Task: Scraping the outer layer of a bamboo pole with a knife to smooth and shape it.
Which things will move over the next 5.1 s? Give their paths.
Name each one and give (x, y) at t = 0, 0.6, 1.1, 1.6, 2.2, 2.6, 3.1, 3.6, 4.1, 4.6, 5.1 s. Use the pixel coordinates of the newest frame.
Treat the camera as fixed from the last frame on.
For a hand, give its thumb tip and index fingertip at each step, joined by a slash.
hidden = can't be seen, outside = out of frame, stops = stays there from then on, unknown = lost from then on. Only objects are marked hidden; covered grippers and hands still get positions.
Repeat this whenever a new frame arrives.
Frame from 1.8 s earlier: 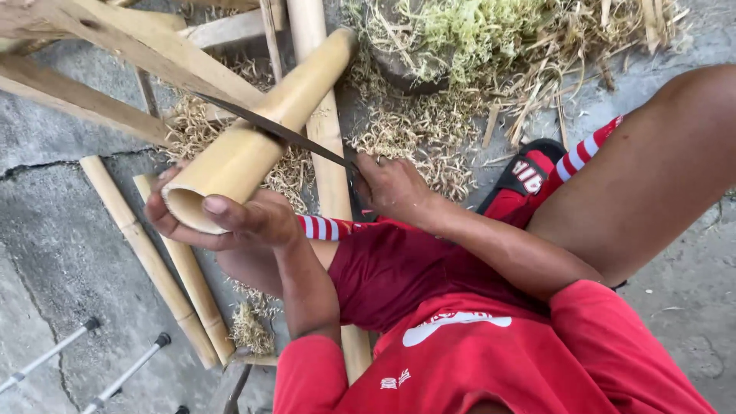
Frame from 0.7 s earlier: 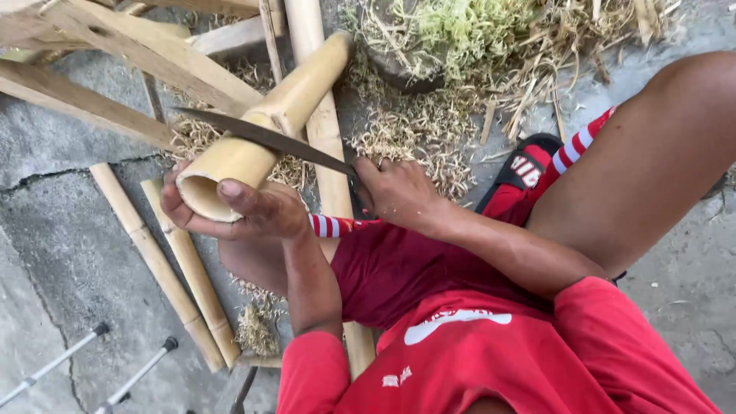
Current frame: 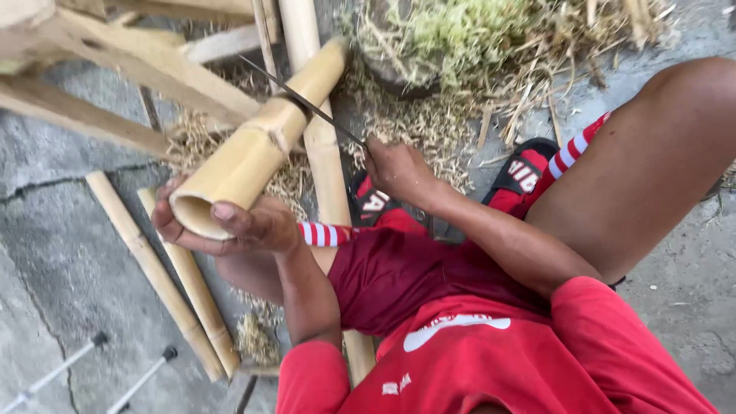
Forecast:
long dark-bladed knife: (316, 112) (308, 130) (293, 140) (321, 116) (295, 144) (292, 140) (304, 140) (314, 127) (300, 148) (307, 132) (298, 167)
left hand: (216, 208)/(156, 201) (213, 205)/(152, 187) (208, 206)/(147, 192) (210, 204)/(151, 195) (215, 210)/(152, 191) (219, 209)/(158, 194) (232, 216)/(158, 203) (232, 209)/(166, 201) (233, 206)/(171, 202) (234, 203)/(168, 196) (235, 197)/(171, 190)
right hand: (367, 164)/(373, 161) (358, 171)/(363, 166) (360, 169)/(366, 161) (368, 160)/(376, 159) (353, 179)/(356, 168) (357, 184)/(363, 172) (361, 179)/(363, 167) (367, 175)/(374, 170) (361, 198)/(364, 187) (367, 190)/(369, 177) (364, 192)/(363, 177)

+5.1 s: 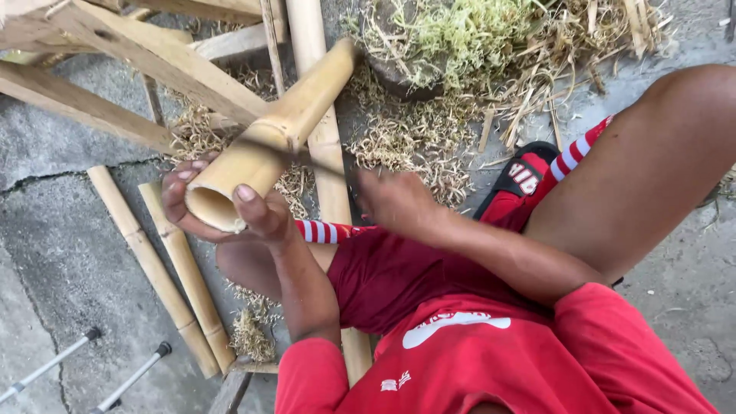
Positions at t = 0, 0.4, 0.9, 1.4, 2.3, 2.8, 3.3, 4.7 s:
long dark-bladed knife: (299, 158) (328, 102) (301, 141) (297, 147) (335, 104) (326, 123) (301, 135) (299, 150)
left hand: (236, 186)/(171, 177) (243, 192)/(178, 185) (258, 198)/(191, 190) (247, 197)/(177, 190) (239, 197)/(171, 187) (249, 208)/(178, 189) (243, 207)/(171, 192) (262, 211)/(188, 186)
right hand: (366, 184)/(365, 169) (379, 173)/(384, 167) (367, 183)/(364, 166) (364, 187)/(361, 166) (388, 154)/(388, 147) (376, 167)/(378, 158) (371, 180)/(369, 168) (371, 184)/(371, 172)

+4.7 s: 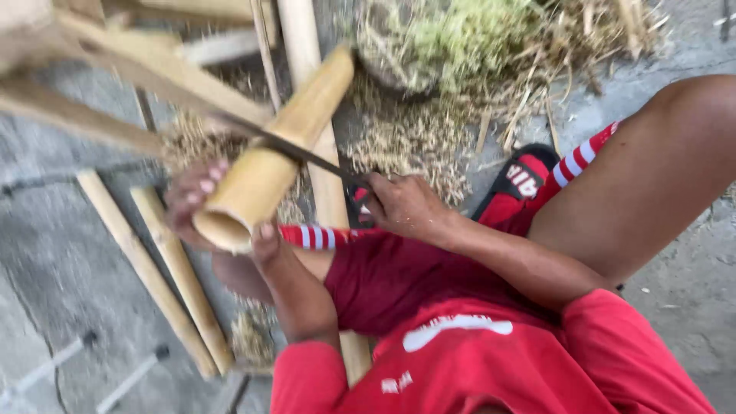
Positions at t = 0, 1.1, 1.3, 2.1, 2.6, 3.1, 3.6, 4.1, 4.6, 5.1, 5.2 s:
thick hollow bamboo tube: (276, 148) (282, 131) (278, 143) (280, 129) (280, 138) (280, 130) (281, 147) (284, 141) stops
long dark-bladed knife: (304, 155) (292, 172) (302, 149) (340, 104) (313, 145) (306, 163) (308, 157) (337, 117) (317, 155) (310, 163) (327, 138)
left hand: (267, 217)/(195, 190) (275, 215)/(200, 184) (266, 204)/(197, 178) (255, 212)/(186, 183) (263, 213)/(188, 180) (269, 215)/(200, 180) (271, 225)/(205, 185) (273, 227)/(207, 190) (277, 227)/(211, 187) (277, 230)/(222, 191) (277, 233)/(221, 191)
right hand: (375, 190)/(375, 178) (372, 205)/(374, 191) (370, 195)/(375, 184) (389, 177)/(394, 172) (376, 190)/(379, 178) (375, 204)/(382, 191) (374, 200)/(380, 187) (387, 181)/(391, 177) (383, 192)/(389, 183) (380, 204)/(385, 193) (384, 192)/(390, 187)

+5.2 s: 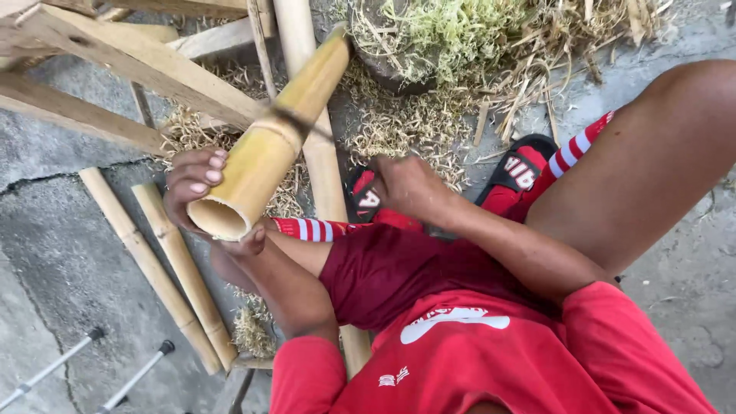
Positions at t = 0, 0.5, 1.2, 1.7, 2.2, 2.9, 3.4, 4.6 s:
thick hollow bamboo tube: (270, 135) (271, 135) (213, 104) (204, 77) (198, 59) (209, 45) (194, 57) (244, 129)
long dark-bladed knife: (315, 130) (309, 148) (408, 68) (409, 79) (417, 72) (416, 74) (416, 73) (294, 131)
left hand: (265, 227)/(205, 186) (269, 229)/(209, 189) (201, 98)/(137, 118) (231, 58)/(189, 56) (236, 37)/(189, 29) (254, 60)/(179, 45) (164, 104)/(86, 80) (235, 207)/(162, 169)
right hand: (375, 183)/(382, 177) (375, 186)/(381, 176) (417, 128)/(416, 119) (419, 129)/(425, 118) (426, 122)/(431, 113) (427, 123)/(431, 117) (423, 120)/(430, 116) (361, 172)/(349, 147)

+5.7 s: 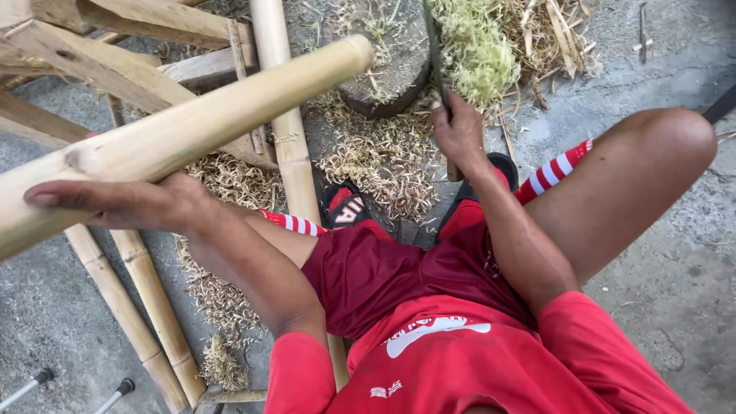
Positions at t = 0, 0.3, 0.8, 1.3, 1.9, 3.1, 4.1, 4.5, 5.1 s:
thick hollow bamboo tube: (161, 144) (178, 134) (161, 156) (195, 129) (227, 125) (252, 135) (223, 127) (242, 137) (244, 136)
long dark-bladed knife: (437, 67) (417, 72) (421, 72) (389, 75) (333, 101) (289, 152) (335, 121) (284, 160) (300, 130)
clump of green bamboo shavings: (477, 48) (478, 64) stops
left hand: (46, 200)/(38, 178) (60, 174)/(47, 177) (75, 186)/(25, 177) (125, 212)/(37, 182) (216, 197)/(129, 162) (265, 227)/(184, 173) (189, 182)/(114, 173) (238, 187)/(173, 174) (241, 197)/(174, 180)
right hand: (437, 105)/(437, 103) (428, 108)/(428, 95) (429, 114)/(429, 99) (408, 122)/(409, 108) (366, 151)/(361, 129) (360, 189)/(342, 164) (376, 171)/(368, 143) (346, 201)/(330, 171) (356, 176)/(349, 152)

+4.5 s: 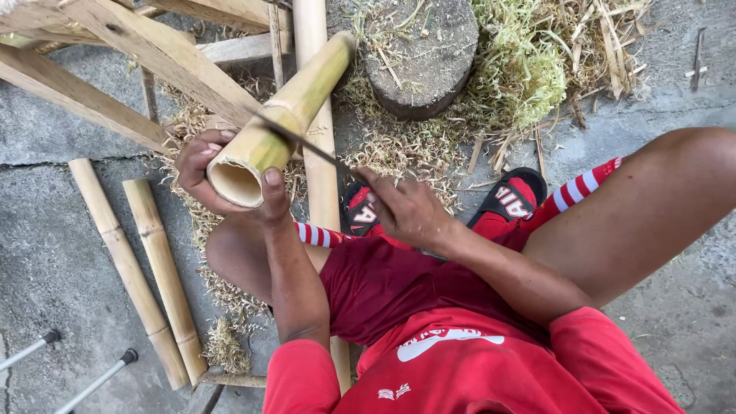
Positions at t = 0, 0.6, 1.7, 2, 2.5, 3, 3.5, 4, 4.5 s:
thick hollow bamboo tube: (281, 122) (283, 121) (285, 117) (282, 116) (280, 121) (251, 117) (253, 127) (259, 117) (272, 130)
long dark-bladed knife: (315, 149) (332, 121) (338, 109) (333, 119) (328, 128) (306, 134) (321, 127) (341, 104) (317, 143)
left hand: (273, 172)/(209, 152) (274, 182)/(209, 158) (291, 198)/(211, 153) (289, 198)/(210, 154) (293, 199)/(209, 147) (279, 206)/(194, 140) (267, 201)/(192, 136) (279, 203)/(202, 137) (306, 216)/(209, 147)
right hand: (372, 197)/(360, 165) (383, 173)/(378, 148) (384, 166)/(379, 142) (379, 172)/(372, 147) (373, 176)/(365, 154) (364, 182)/(351, 158) (375, 185)/(366, 161) (386, 160)/(381, 137) (375, 190)/(362, 166)

